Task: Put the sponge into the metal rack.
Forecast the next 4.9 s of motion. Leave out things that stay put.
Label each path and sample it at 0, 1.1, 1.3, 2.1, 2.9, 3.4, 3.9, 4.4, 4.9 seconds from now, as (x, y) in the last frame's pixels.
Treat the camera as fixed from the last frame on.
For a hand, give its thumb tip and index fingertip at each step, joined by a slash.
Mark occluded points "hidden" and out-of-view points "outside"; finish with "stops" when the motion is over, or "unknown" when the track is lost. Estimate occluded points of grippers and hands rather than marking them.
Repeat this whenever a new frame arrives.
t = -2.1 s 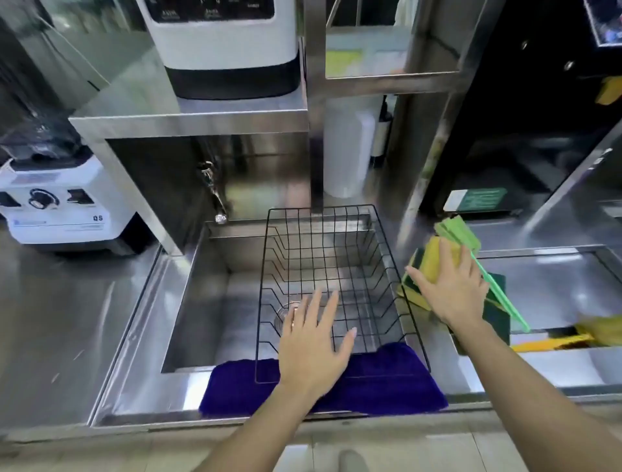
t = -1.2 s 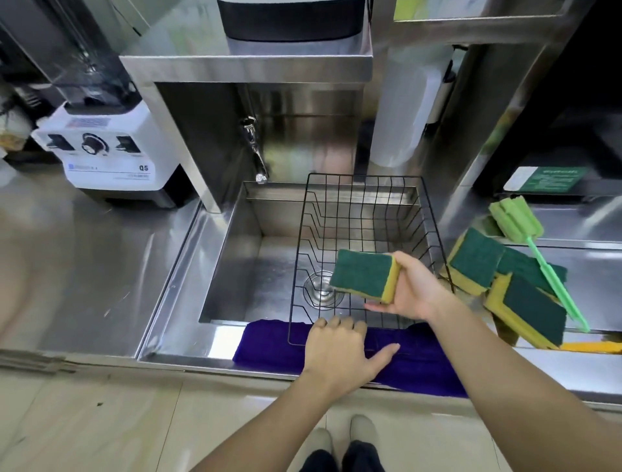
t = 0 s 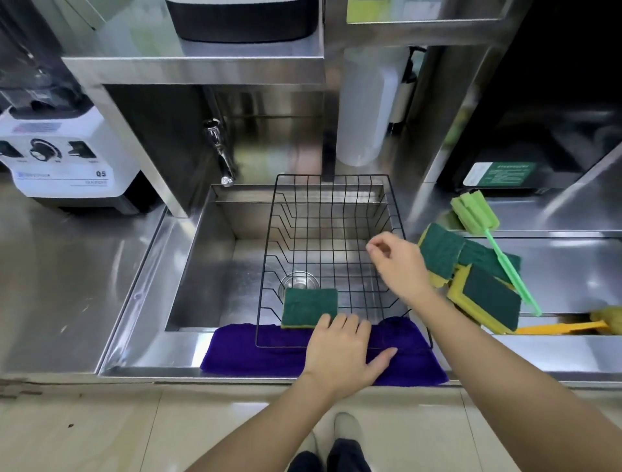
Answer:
green and yellow sponge: (440, 253) (390, 214) (336, 248) (310, 271) stops
dark green and yellow sponge: (486, 298) (486, 298) (486, 298) (486, 298) (486, 298) (499, 306) (459, 249) (333, 223) (302, 237)
left hand: (390, 345)/(357, 337) (375, 343)/(334, 330) (361, 342)/(319, 330) (363, 344)/(324, 329) (434, 344)/(398, 320) (431, 344)/(395, 320) (395, 345)/(357, 314) (356, 343)/(320, 316) (355, 341)/(318, 320)
right hand: (371, 243)/(368, 243) (391, 217)/(405, 199) (342, 243)/(351, 222) (317, 264)/(323, 254) (453, 290)/(480, 262) (494, 326)/(497, 294) (436, 274)/(464, 228) (340, 245)/(354, 206) (327, 249)/(317, 214)

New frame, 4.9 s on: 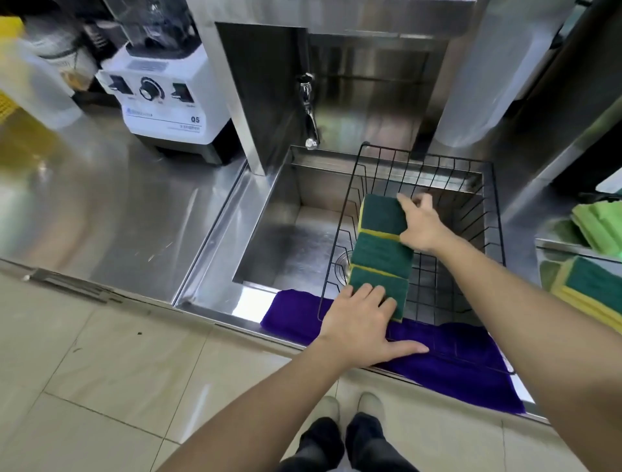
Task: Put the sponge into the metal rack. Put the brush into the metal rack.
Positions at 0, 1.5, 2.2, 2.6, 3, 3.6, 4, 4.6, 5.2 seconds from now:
green and yellow sponge: (591, 289) (583, 285) (550, 207) (445, 193) (408, 180) (389, 192) stops
green sponge brush: (607, 234) (607, 234) (607, 234) (607, 234) (607, 234) (607, 234) (607, 234) outside outside
left hand: (425, 342)/(382, 308) (529, 381)/(482, 333) (475, 361)/(432, 309) (436, 352)/(394, 312) (432, 350)/(397, 306) (432, 354)/(398, 313) (460, 364)/(424, 325) (516, 393)/(485, 343) (503, 384)/(470, 332)
right hand: (403, 235)/(398, 194) (588, 307)/(607, 269) (524, 209)/(561, 194) (432, 202)/(464, 180) (406, 196)/(426, 166) (400, 202)/(402, 195) (437, 203)/(438, 195) outside (608, 256)/(615, 261)

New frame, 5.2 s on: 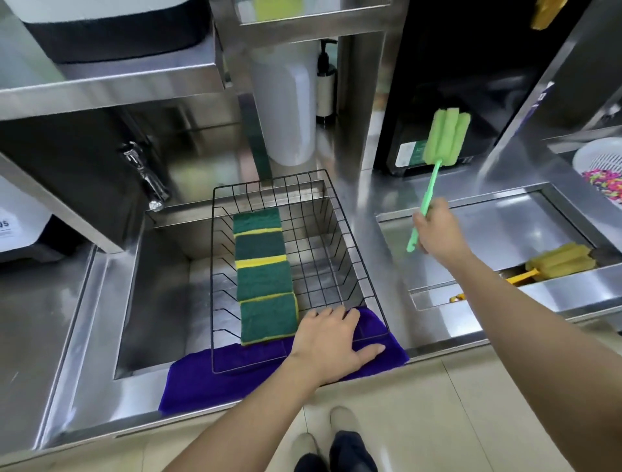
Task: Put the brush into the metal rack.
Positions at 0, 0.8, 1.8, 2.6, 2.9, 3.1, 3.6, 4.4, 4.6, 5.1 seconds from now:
green sponge brush: (434, 176) (298, 256) (301, 263) stops
yellow sponge brush: (531, 273) (531, 273) (531, 273) (524, 267) (507, 205) (475, 178) (338, 224) (325, 243) (324, 245) (327, 249)
left hand: (383, 345)/(355, 313) (356, 344)/(332, 322) (404, 327)/(376, 315) (405, 327)/(376, 318) (405, 327)/(376, 319) (402, 327)/(374, 316) (378, 336)/(349, 320) (377, 332)/(350, 319) (376, 331)/(354, 321) (312, 282)/(311, 256)
right hand: (416, 212)/(421, 214) (297, 290)/(305, 279) (463, 256)/(461, 252) (482, 272)/(476, 268) (503, 196)/(507, 202) (468, 194)/(459, 179) (357, 284)/(353, 269) (336, 257)/(330, 249) (334, 266)/(327, 267) (336, 266)/(332, 253)

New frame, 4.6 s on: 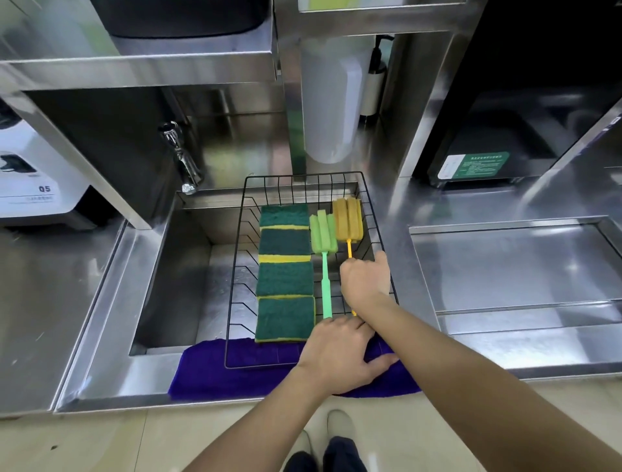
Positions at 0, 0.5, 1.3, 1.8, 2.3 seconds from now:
yellow sponge brush: (350, 250) (352, 255) (353, 261) stops
left hand: (398, 353)/(374, 337) (334, 288)/(336, 261) (329, 268)/(341, 238) (332, 262)/(331, 229) (335, 257)/(333, 236)
right hand: (359, 274)/(351, 275) (361, 275)/(358, 261) (359, 277)/(354, 243) (354, 283)/(352, 247) (354, 282)/(351, 249)

